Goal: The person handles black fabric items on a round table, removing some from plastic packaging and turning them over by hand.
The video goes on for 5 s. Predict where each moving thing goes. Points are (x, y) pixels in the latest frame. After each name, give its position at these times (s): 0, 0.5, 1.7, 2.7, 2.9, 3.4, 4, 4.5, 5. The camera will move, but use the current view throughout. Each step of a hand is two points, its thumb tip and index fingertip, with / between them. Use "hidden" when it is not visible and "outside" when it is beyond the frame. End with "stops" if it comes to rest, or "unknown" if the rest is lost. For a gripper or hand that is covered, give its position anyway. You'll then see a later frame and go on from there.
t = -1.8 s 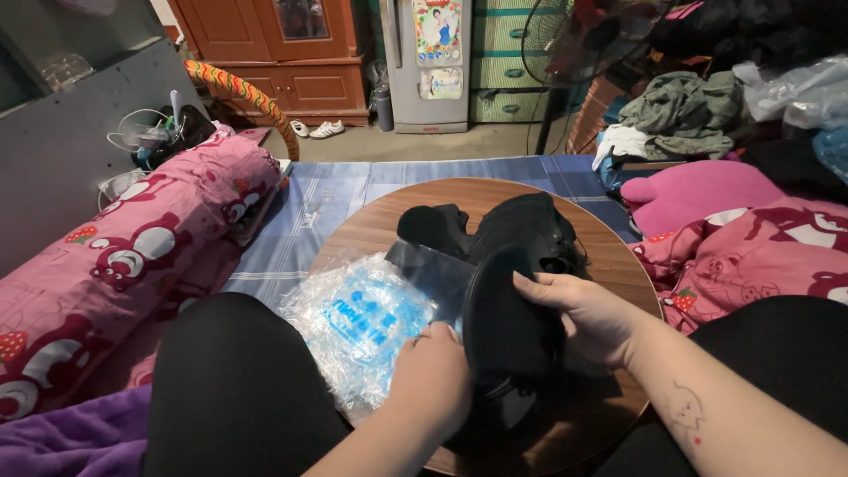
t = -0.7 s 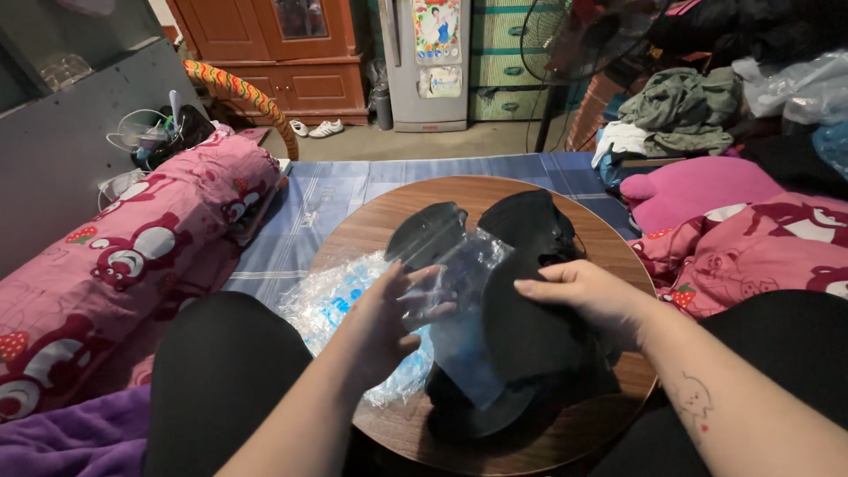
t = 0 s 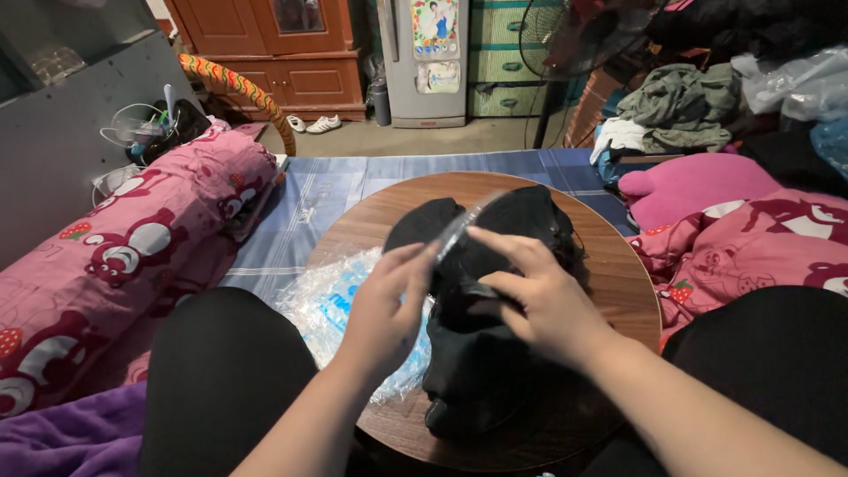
clear plastic bag: (457, 245) (465, 252) (467, 254) (479, 274) (485, 279) (517, 311) (514, 330) (483, 261) (486, 260)
small bundle of black face masks: (480, 311) (476, 307) (517, 314) (509, 323) (496, 310) (504, 314) (501, 333) (481, 268) (488, 273)
left hand: (425, 265)/(440, 244) (441, 273)/(456, 260) (497, 325)/(508, 284) (531, 343)/(546, 308) (542, 351)/(551, 317) (415, 272)/(397, 266) (464, 297)/(465, 320) (422, 267)/(446, 265) (447, 282)/(449, 272)
right hand: (489, 301)/(479, 283) (491, 308)/(481, 295) (512, 264)/(518, 278) (499, 293)/(489, 286) (497, 292)/(493, 285) (495, 303)/(504, 286) (492, 319)/(481, 302) (526, 287)/(520, 271) (512, 260)/(501, 257)

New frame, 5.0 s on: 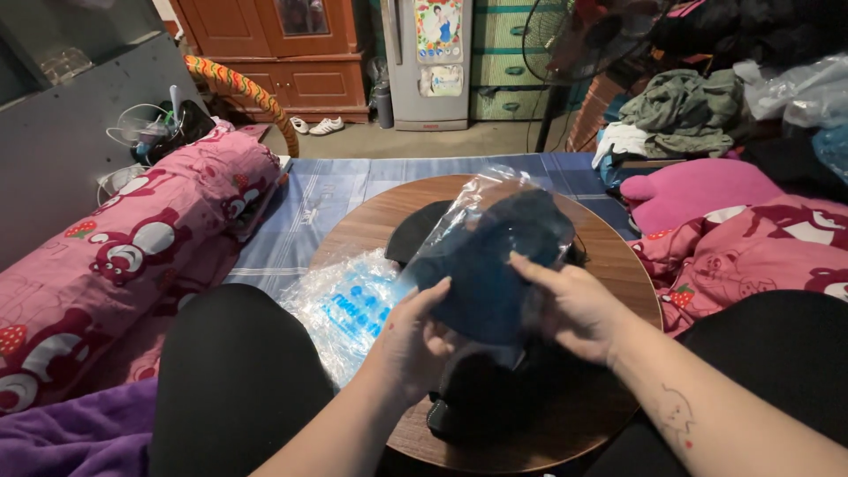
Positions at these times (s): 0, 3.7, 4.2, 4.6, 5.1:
left hand: (449, 284)/(451, 274) (458, 339)/(471, 351) (457, 342)/(471, 350) (448, 341)/(460, 340) (433, 344)/(452, 346)

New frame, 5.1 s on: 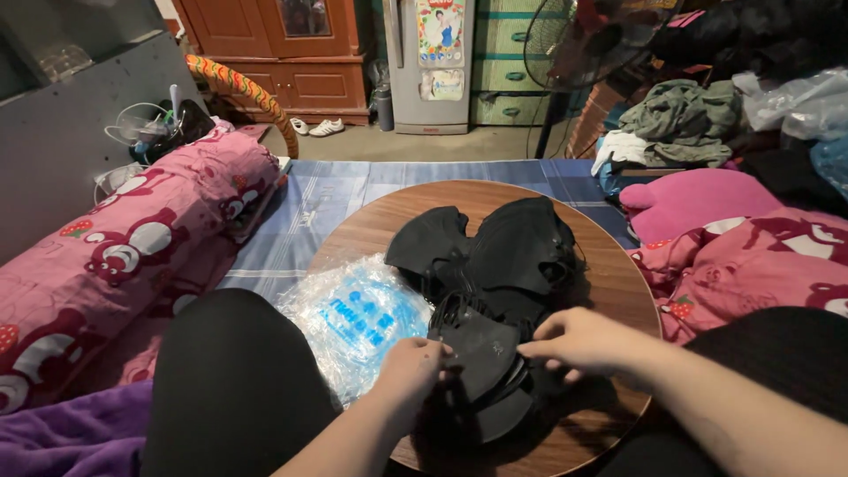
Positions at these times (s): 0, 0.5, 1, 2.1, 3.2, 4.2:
stack of black face masks: (482, 355) (482, 346) (528, 299) (532, 353) stops
black face mask: hidden hidden hidden (525, 337) (487, 336) (443, 316)
left hand: (436, 351)/(454, 354) (438, 346)/(457, 344) (428, 334)/(439, 327) (439, 352)/(459, 354) (485, 317)/(504, 332) (428, 299)/(451, 312)
right hand: (517, 346)/(531, 348) (480, 339)/(484, 338) (526, 327)/(523, 335) (527, 311)/(540, 294) (486, 309)/(490, 321) (533, 350)/(534, 301)

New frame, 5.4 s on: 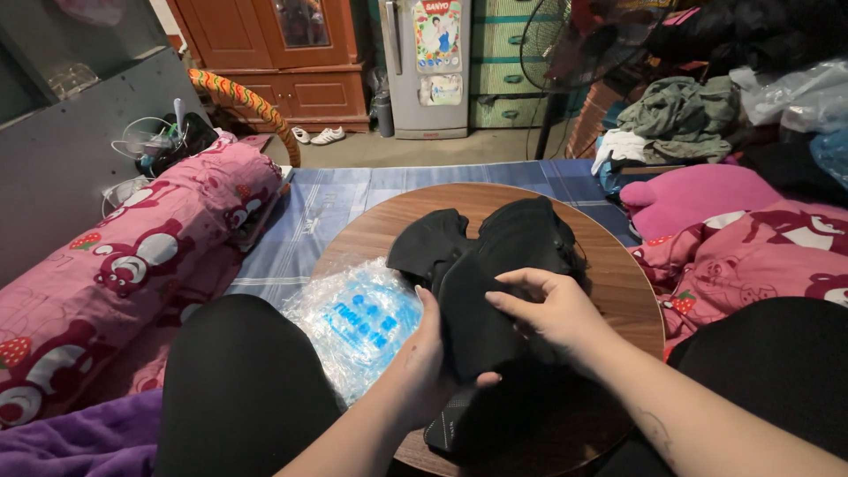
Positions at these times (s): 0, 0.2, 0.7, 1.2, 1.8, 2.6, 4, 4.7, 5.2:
black face mask: (466, 329) (467, 329) (475, 332) (475, 333) (442, 304) (435, 313) (454, 319) (471, 331) (472, 331)
black face mask: (485, 318) (485, 319) (486, 327) (485, 330) (446, 304) (435, 313) hidden hidden hidden
black face mask: hidden hidden hidden hidden hidden (533, 336) (488, 317) (486, 323) (483, 329)
left hand: (422, 284)/(488, 296) (424, 284)/(485, 293) (476, 308)/(496, 313) (473, 309)/(491, 313) (418, 292)/(441, 302) (412, 300)/(433, 309) (423, 285)/(485, 294) (478, 309)/(493, 317) (478, 311)/(486, 326)
right hand: (490, 299)/(493, 288) (488, 304)/(488, 289) (487, 307)/(484, 291) (485, 308)/(488, 289) (502, 303)/(528, 308) (532, 349)/(539, 302) (493, 289)/(493, 285) (488, 294)/(489, 290) (490, 294)/(479, 293)

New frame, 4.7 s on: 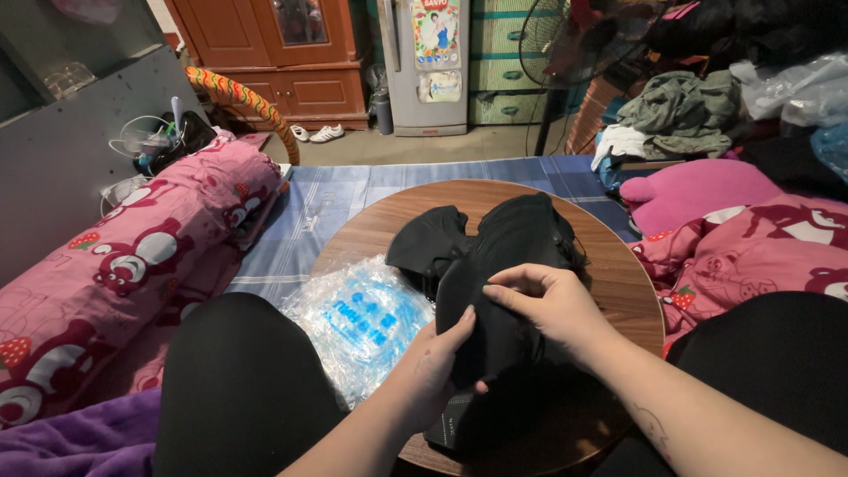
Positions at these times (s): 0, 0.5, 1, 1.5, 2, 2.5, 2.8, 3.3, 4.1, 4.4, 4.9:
black face mask: (470, 329) (472, 329) (446, 303) (428, 299) (443, 311) (449, 314) (442, 303) (452, 323) (470, 329) (471, 329) (483, 348)
black face mask: (485, 321) (482, 326) (451, 300) (428, 299) (443, 311) (449, 314) hidden hidden hidden hidden hidden
black face mask: hidden hidden hidden (533, 336) (537, 331) (537, 289) (501, 312) (492, 320) (487, 324) (482, 326) (487, 348)
left hand: (478, 306)/(492, 315) (477, 308)/(485, 324) (425, 286)/(451, 303) (409, 292)/(431, 317) (429, 297)/(453, 322) (442, 296)/(461, 323) (460, 296)/(475, 327) (433, 281)/(497, 309) (476, 304)/(496, 325) (471, 301)/(491, 323) (486, 321)/(484, 353)
right hand: (488, 292)/(488, 288) (489, 292)/(478, 291) (507, 295)/(507, 283) (516, 340)/(531, 289) (528, 317)/(550, 295) (551, 241)/(554, 238) (508, 270)/(504, 266) (488, 287)/(492, 280) (490, 282)/(489, 286) (487, 293)/(478, 292) (472, 308)/(458, 282)

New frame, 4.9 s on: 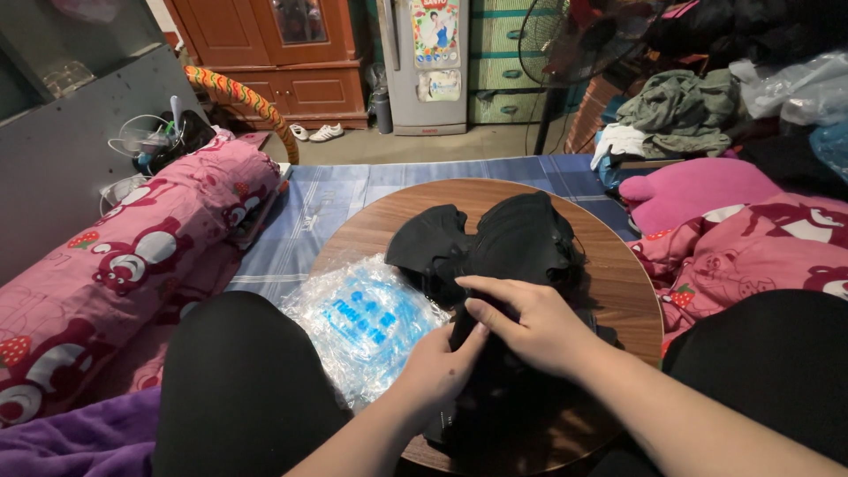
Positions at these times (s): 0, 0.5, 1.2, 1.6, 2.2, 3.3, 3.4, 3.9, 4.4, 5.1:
black face mask: (484, 347) (463, 312) (432, 300) (436, 302) (442, 309) (472, 329) (473, 332) (477, 331) (471, 324) (425, 296)
black face mask: (488, 347) (466, 312) (432, 300) (436, 302) (442, 309) hidden hidden hidden hidden hidden
black face mask: hidden hidden (526, 334) (527, 333) (530, 296) (492, 324) (492, 327) (482, 331) (474, 324) (425, 296)
left hand: (487, 320)/(484, 352) (451, 287)/(470, 328) (403, 278)/(437, 311) (408, 281)/(438, 320) (416, 280)/(450, 325) (483, 302)/(497, 326) (483, 303)/(498, 331) (475, 300)/(485, 329) (466, 298)/(480, 334) (407, 281)/(434, 308)
right hand: (473, 307)/(458, 281) (482, 323)/(481, 272) (517, 356)/(528, 292) (521, 319)/(542, 298) (546, 245)/(547, 241) (488, 290)/(483, 270) (486, 293)/(483, 272) (481, 303)/(475, 282) (482, 316)/(474, 281) (514, 354)/(518, 295)

